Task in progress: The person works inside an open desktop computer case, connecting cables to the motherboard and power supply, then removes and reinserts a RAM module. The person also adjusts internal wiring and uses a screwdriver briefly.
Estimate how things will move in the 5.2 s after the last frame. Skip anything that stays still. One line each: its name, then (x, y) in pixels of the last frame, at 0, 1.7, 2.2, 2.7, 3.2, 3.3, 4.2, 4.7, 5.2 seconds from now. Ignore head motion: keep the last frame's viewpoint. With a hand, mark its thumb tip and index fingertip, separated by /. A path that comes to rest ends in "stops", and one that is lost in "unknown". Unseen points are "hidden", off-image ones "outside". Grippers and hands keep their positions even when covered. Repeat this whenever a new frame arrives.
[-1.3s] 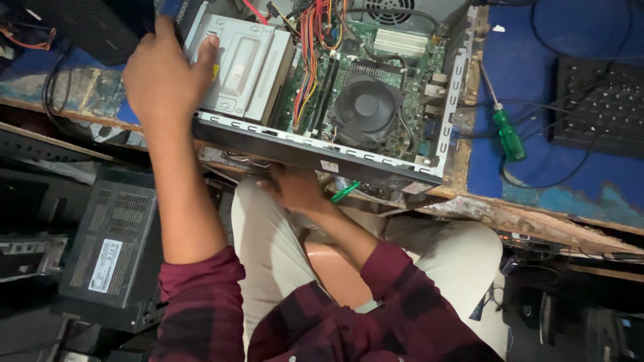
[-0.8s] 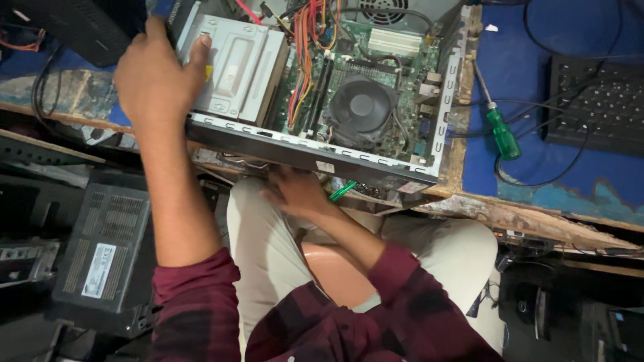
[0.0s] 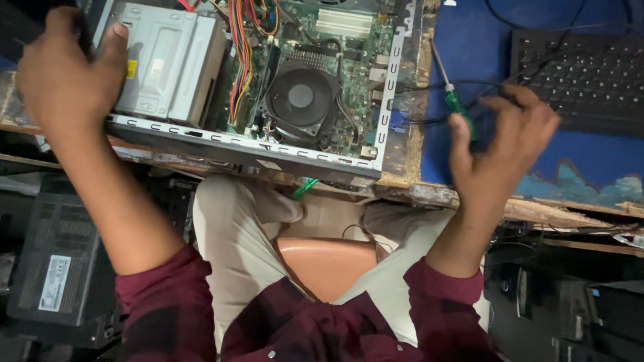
green-handled screwdriver: (454, 103) (456, 116) (457, 112) (463, 110) (459, 113) (457, 114) (464, 106) stops
left hand: (115, 48)/(74, 24) (114, 27)/(74, 17) (118, 28)/(72, 15) (119, 36)/(71, 26) (104, 47)/(59, 44) (99, 45)/(55, 44) (85, 35)/(44, 35) (100, 31)/(55, 32) (100, 29)/(54, 24)
right hand: (459, 117)/(482, 113) (463, 123)/(477, 113) (466, 123)/(481, 114) (467, 131)/(483, 116) (447, 151)/(468, 137) (444, 151)/(466, 139) (439, 145)/(463, 134) (632, 70)/(633, 79) (554, 63)/(621, 25)

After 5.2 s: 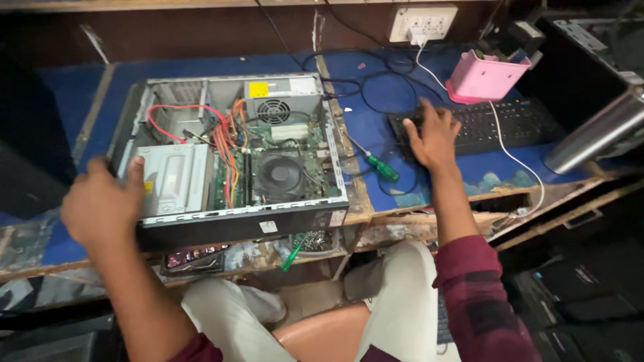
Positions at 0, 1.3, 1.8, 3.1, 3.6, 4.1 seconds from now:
left hand: (140, 164)/(102, 169) (147, 159)/(125, 175) (143, 163)/(105, 169) (147, 161)/(114, 161) unknown
right hand: (405, 122)/(423, 100) (441, 126)/(442, 114) (423, 121)/(428, 106) (427, 126)/(431, 110) (422, 115)/(427, 100) (426, 119)/(430, 110)

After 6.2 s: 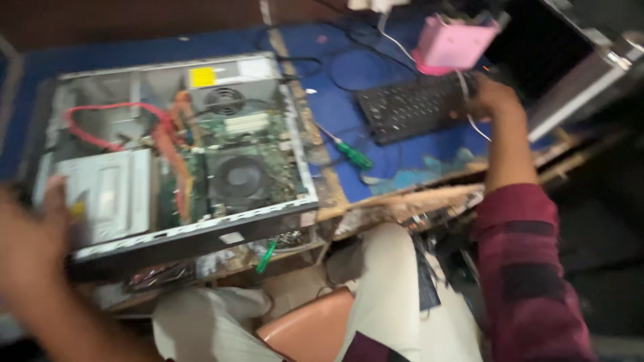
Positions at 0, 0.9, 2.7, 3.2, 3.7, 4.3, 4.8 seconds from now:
black power cable: (289, 77) (284, 73) (291, 114) stops
left hand: (64, 183)/(13, 193) (60, 179)/(13, 189) (350, 275)/(348, 323) (341, 277)/(357, 331) (336, 302)/(333, 318) (212, 210)/(191, 229) (213, 230)/(184, 232)
right hand: (453, 116)/(466, 75) (296, 78)/(294, 68) (317, 82)/(318, 72) unknown

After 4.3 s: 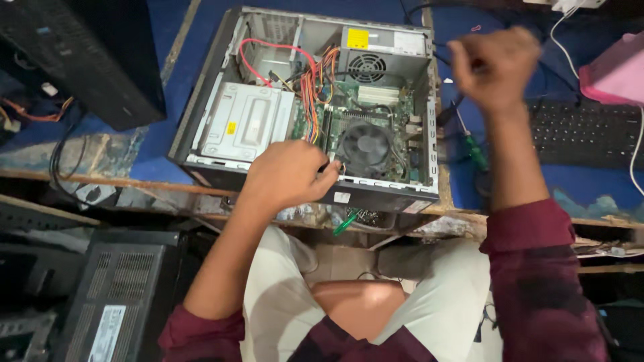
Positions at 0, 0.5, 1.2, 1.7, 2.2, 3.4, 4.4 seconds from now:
blue RAM module: hidden hidden hidden hidden hidden (330, 116) (335, 99)
left hand: (337, 168)/(310, 177) (330, 186)/(303, 178) (332, 187)/(306, 175) (331, 190)/(311, 171) (333, 189)/(314, 170) (309, 130)/(306, 124) (302, 78)/(303, 70)
right hand: (455, 50)/(456, 54) (336, 96)/(339, 92) (334, 99)/(342, 93) (334, 100)/(339, 94) (333, 100)/(334, 90) (323, 92)/(335, 99) (331, 63)/(343, 76)

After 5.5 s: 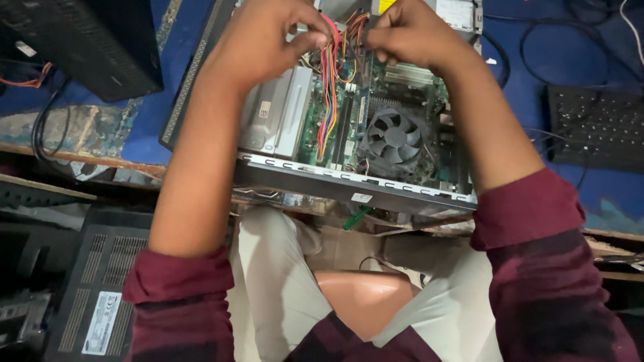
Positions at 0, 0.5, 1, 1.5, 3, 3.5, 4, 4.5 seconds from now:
blue RAM module: (366, 80) (363, 90) hidden hidden (552, 20) (493, 58) (488, 110) (477, 98)
left hand: (326, 42)/(326, 30) (341, 100)/(324, 92) (325, 118)/(320, 106) (332, 98)/(330, 89) (361, 63)/(353, 62) (470, 81)/(512, 23) (453, 92)/(477, 56) (452, 106)/(444, 99)

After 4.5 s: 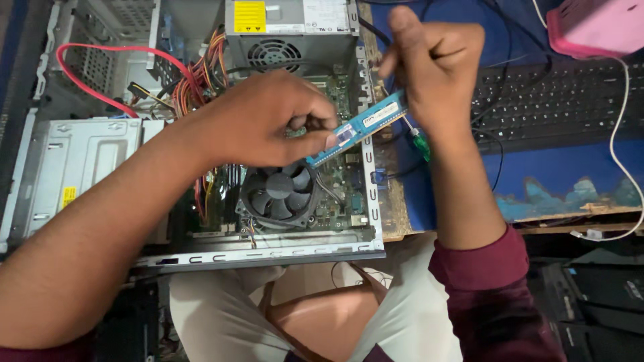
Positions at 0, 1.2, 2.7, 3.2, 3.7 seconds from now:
blue RAM module: (357, 129) (345, 119) (360, 84) (359, 97) (408, 127)
left hand: (328, 147)/(321, 136) (309, 124)/(309, 113) (316, 73)/(326, 12) (317, 82)/(329, 30) (340, 143)/(340, 89)
right hand: (400, 17)/(386, 68) (443, 32)/(387, 91) (379, 81)/(369, 72) (387, 85)/(364, 79) (415, 105)/(392, 108)

